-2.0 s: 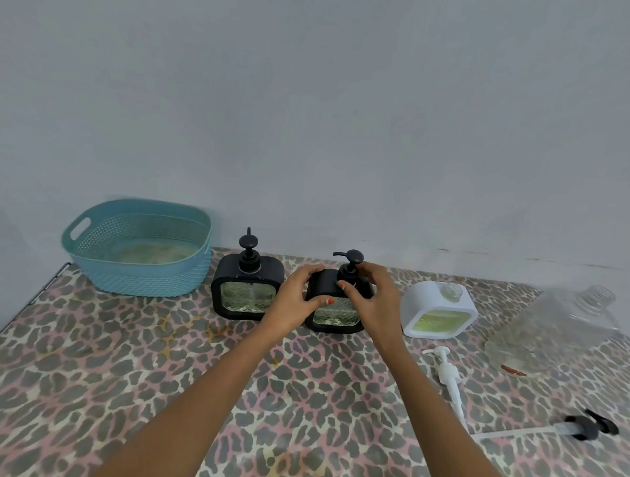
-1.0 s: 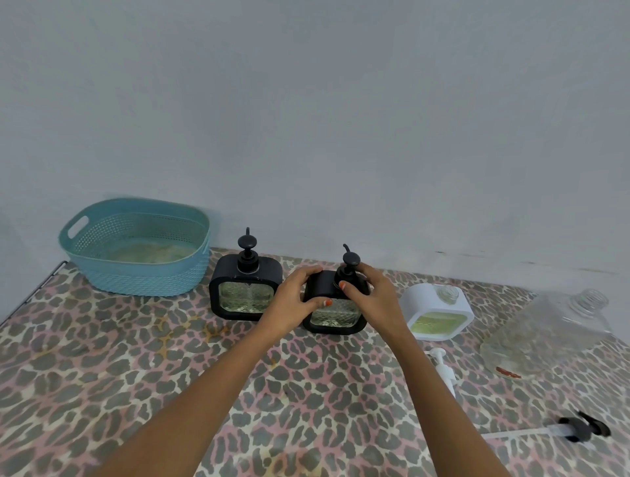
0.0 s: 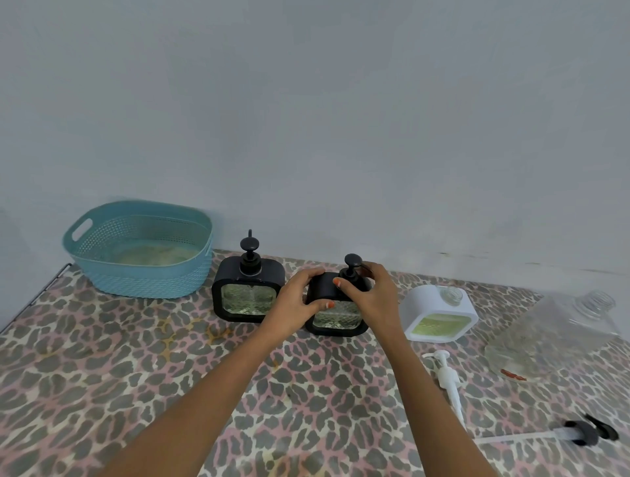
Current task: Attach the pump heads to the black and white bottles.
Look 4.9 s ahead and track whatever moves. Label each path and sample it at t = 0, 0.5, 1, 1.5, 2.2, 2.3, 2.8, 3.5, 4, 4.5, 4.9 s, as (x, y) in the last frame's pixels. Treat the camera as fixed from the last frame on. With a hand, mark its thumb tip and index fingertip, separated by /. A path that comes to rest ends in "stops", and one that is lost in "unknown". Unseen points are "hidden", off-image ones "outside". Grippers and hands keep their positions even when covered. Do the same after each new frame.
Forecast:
left hand: (332, 300)/(323, 268) (332, 299)/(323, 268) (332, 298)/(324, 268) (332, 298)/(323, 268) (332, 299)/(323, 267) (332, 299)/(323, 267) (333, 298)/(323, 267) (332, 299)/(322, 268) (334, 296)/(326, 267) (359, 306)/(356, 286) (432, 316)/(425, 288)
right hand: (336, 276)/(353, 262) (342, 283)/(351, 266) (344, 284)/(345, 267) (342, 285)/(344, 265) (334, 281)/(343, 269) (338, 284)/(342, 272) (330, 280)/(350, 275) (326, 272)/(351, 273) (353, 287)/(360, 280) (406, 308)/(412, 300) (462, 338)/(468, 329)

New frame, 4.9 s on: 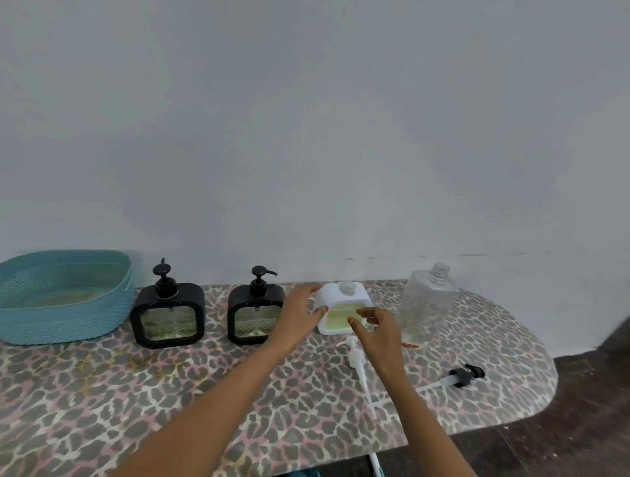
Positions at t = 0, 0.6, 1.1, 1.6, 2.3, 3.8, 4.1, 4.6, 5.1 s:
white pump head: (355, 354) (353, 348) (362, 331) (380, 226) (355, 270) (351, 276) stops
left hand: (326, 303)/(320, 283) (342, 300)/(332, 279) stops
right hand: (352, 317)/(357, 310) (345, 347)/(358, 344) (350, 333)/(361, 337) (367, 228)/(382, 225) (343, 277)/(354, 267) (345, 291)/(351, 270) (341, 290)/(355, 277) (342, 288)/(353, 278) (349, 291)/(351, 277)

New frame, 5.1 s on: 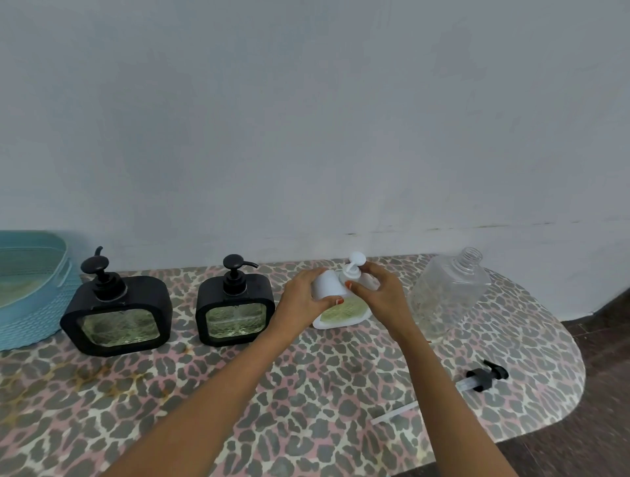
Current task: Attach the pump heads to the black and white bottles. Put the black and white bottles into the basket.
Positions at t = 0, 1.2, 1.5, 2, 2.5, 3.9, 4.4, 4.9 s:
left hand: (341, 295)/(325, 264) (341, 295)/(324, 264) (341, 295)/(324, 263) (341, 294)/(324, 264) (341, 293)/(325, 265) (119, 339)/(110, 303) (85, 324)/(66, 285) (96, 319)/(91, 281)
right hand: (350, 281)/(353, 262) (348, 280)/(351, 260) (341, 277)/(356, 258) (338, 277)/(355, 271) (337, 273)/(355, 277) (173, 317)/(193, 299) (118, 315)/(151, 268) (131, 311)/(144, 274)

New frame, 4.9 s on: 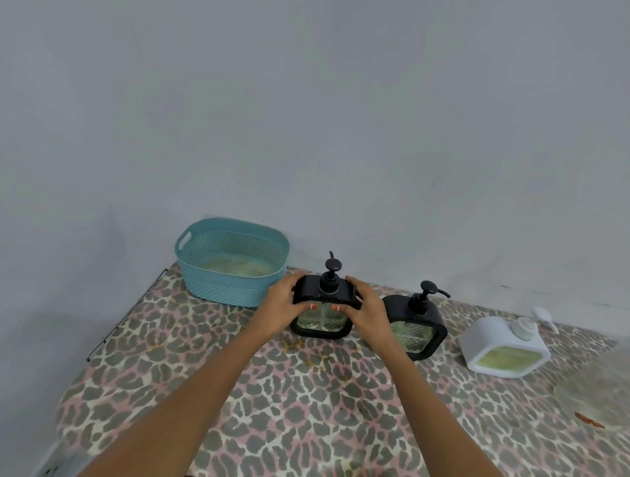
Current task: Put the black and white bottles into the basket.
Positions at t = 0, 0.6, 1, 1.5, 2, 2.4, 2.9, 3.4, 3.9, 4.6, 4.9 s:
smaller black dispenser bottle: (413, 328) (413, 328) (413, 328) (413, 328) (413, 328) (413, 328) (413, 328) (413, 328) (410, 329) (352, 276) (296, 242)
black pump head: (424, 295) (424, 295) (424, 295) (424, 295) (424, 295) (424, 295) (424, 295) (424, 295) (424, 295) (361, 225) (303, 190)
larger black dispenser bottle: (323, 307) (278, 262) (232, 225) (217, 241) (212, 250) (214, 247) (203, 246) stops
left hand: (315, 303)/(313, 274) (266, 254)/(251, 225) (221, 218)/(204, 197) (217, 243)/(191, 233) (213, 253)/(187, 241) (209, 249)/(188, 233) (283, 281)/(271, 262) (385, 320)/(372, 285) (400, 327)/(393, 293) (342, 272)/(336, 245) (286, 237)/(273, 206)
right hand: (335, 304)/(343, 278) (292, 251)/(293, 219) (256, 218)/(242, 187) (238, 227)/(223, 214) (234, 235)/(212, 222) (238, 232)/(236, 213) (318, 275)/(316, 262) (437, 318)/(432, 309) (422, 330)/(428, 301) (368, 270)/(368, 237) (317, 235)/(310, 202)

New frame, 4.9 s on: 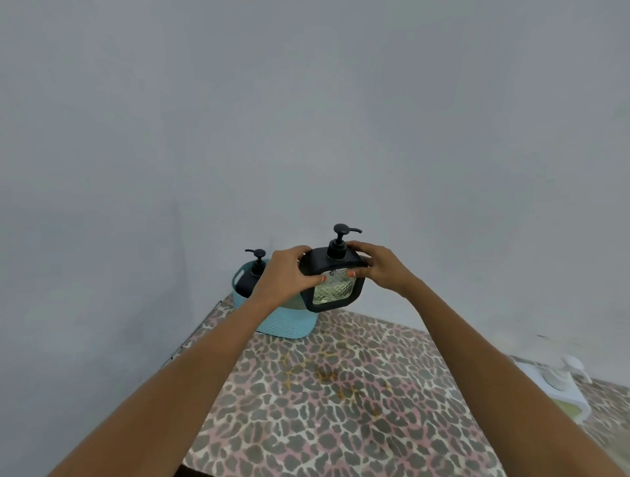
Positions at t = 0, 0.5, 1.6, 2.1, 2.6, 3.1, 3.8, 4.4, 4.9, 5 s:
smaller black dispenser bottle: (333, 280) (289, 281) (284, 286) (278, 288) stops
black pump head: (340, 238) (290, 252) (280, 267) stops
white dispenser bottle: (557, 395) (557, 395) (557, 395) (557, 395) (557, 395) (524, 396) (485, 375) (354, 287) (313, 273) (311, 277)
white pump head: (566, 372) (566, 372) (566, 372) (566, 372) (566, 372) (563, 370) (516, 343) (366, 248) (317, 239) (315, 244)
left hand: (325, 276)/(316, 251) (286, 284)/(273, 272) (282, 291)/(266, 274) (328, 306)/(319, 291) (461, 364)/(446, 341) (533, 403)/(507, 358) (490, 374)/(478, 346) (347, 281)/(336, 265) (313, 271)/(292, 257) (313, 275)/(290, 262)
right hand: (351, 275)/(345, 247) (309, 272)/(293, 254) (295, 285)/(294, 266) (344, 303)/(348, 288) (496, 370)/(500, 358) (558, 408)/(583, 383) (512, 378)/(519, 350) (368, 282)/(369, 257) (331, 266)/(320, 243) (329, 269)/(316, 246)

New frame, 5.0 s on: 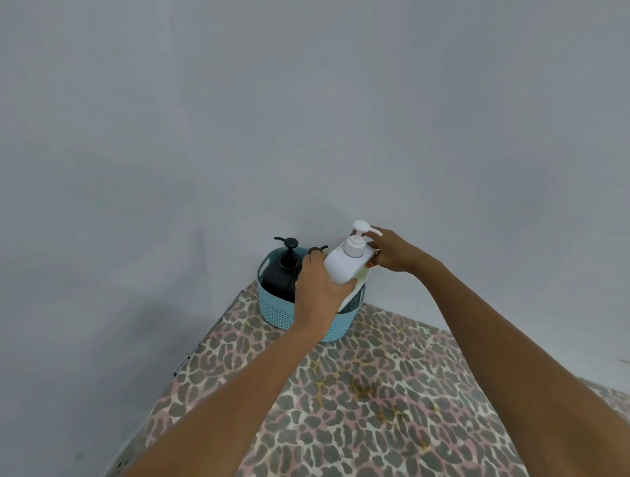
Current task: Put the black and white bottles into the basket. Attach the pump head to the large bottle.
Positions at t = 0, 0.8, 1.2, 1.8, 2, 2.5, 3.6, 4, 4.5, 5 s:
white dispenser bottle: (348, 272) (343, 289) (342, 289) (338, 293) stops
white pump head: (358, 236) (347, 266) stops
large clear bottle: outside outside outside outside outside outside outside (564, 439) (546, 445) (535, 444)
left hand: (357, 276)/(328, 257) (351, 292)/(327, 274) (350, 293)/(333, 285) (339, 301)/(336, 301) (382, 316)/(375, 308) (627, 444)/(596, 409) outside outside/(603, 419) outside/(579, 422) outside/(584, 427)
right hand: (370, 264)/(356, 236) (356, 274)/(344, 265) (350, 277)/(339, 267) (367, 301)/(364, 281) (408, 324)/(407, 303) outside outside outside outside outside

